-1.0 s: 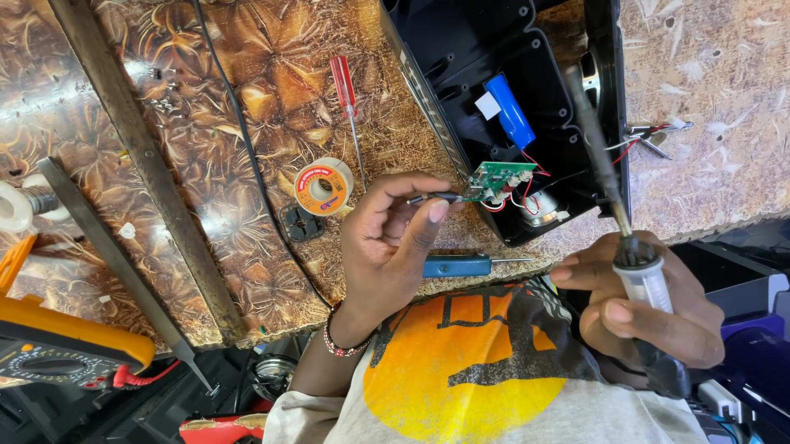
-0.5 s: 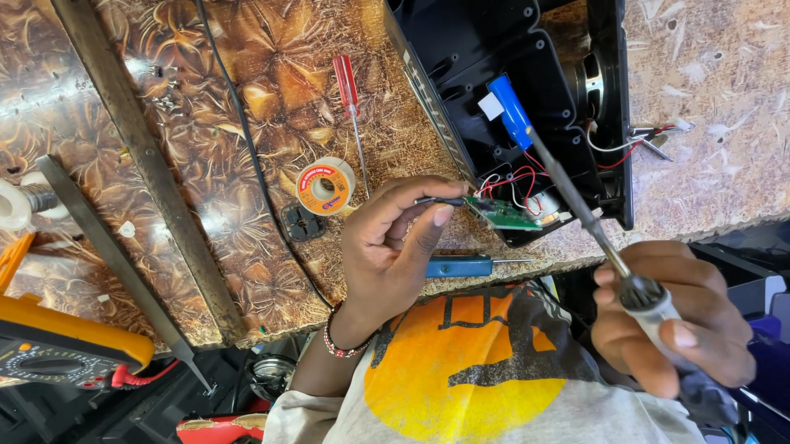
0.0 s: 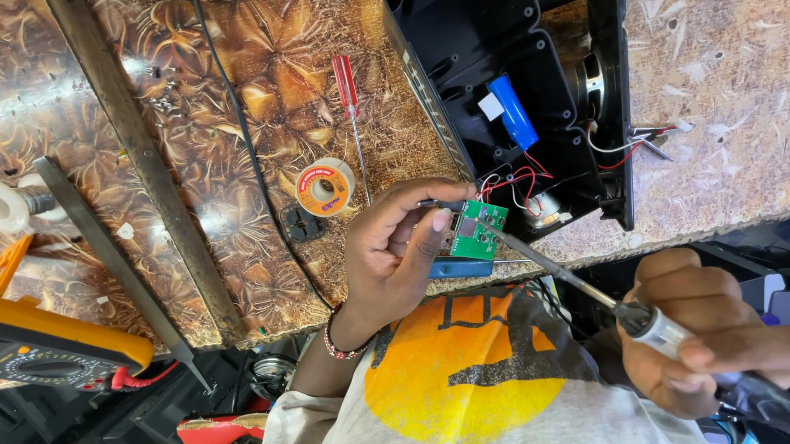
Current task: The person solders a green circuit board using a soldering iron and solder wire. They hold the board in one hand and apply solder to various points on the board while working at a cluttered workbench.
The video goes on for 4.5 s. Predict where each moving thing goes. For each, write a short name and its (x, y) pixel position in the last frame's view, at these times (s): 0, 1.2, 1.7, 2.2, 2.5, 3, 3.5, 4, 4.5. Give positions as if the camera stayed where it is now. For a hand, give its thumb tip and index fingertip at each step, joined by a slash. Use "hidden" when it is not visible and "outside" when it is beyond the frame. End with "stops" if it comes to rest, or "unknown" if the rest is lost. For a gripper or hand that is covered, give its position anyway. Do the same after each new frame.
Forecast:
soldering iron: (633, 317) (614, 313) (614, 313) (613, 312) (614, 311) (623, 305) (615, 308) (627, 313) (676, 303)
left hand: (440, 213)/(460, 195) (447, 220)/(467, 196) (448, 221)/(467, 196) (449, 218)/(468, 193) (448, 220)/(468, 194) (448, 221)/(469, 195) (448, 222)/(469, 196) (446, 221)/(467, 196) (440, 211)/(453, 176)
right hand: (705, 381)/(661, 350) (635, 355)/(647, 339) (636, 355)/(648, 339) (641, 352)/(653, 341) (637, 353)/(650, 340) (652, 344)/(680, 338) (654, 344)/(669, 335) (658, 354)/(683, 342) (723, 347)/(740, 329)

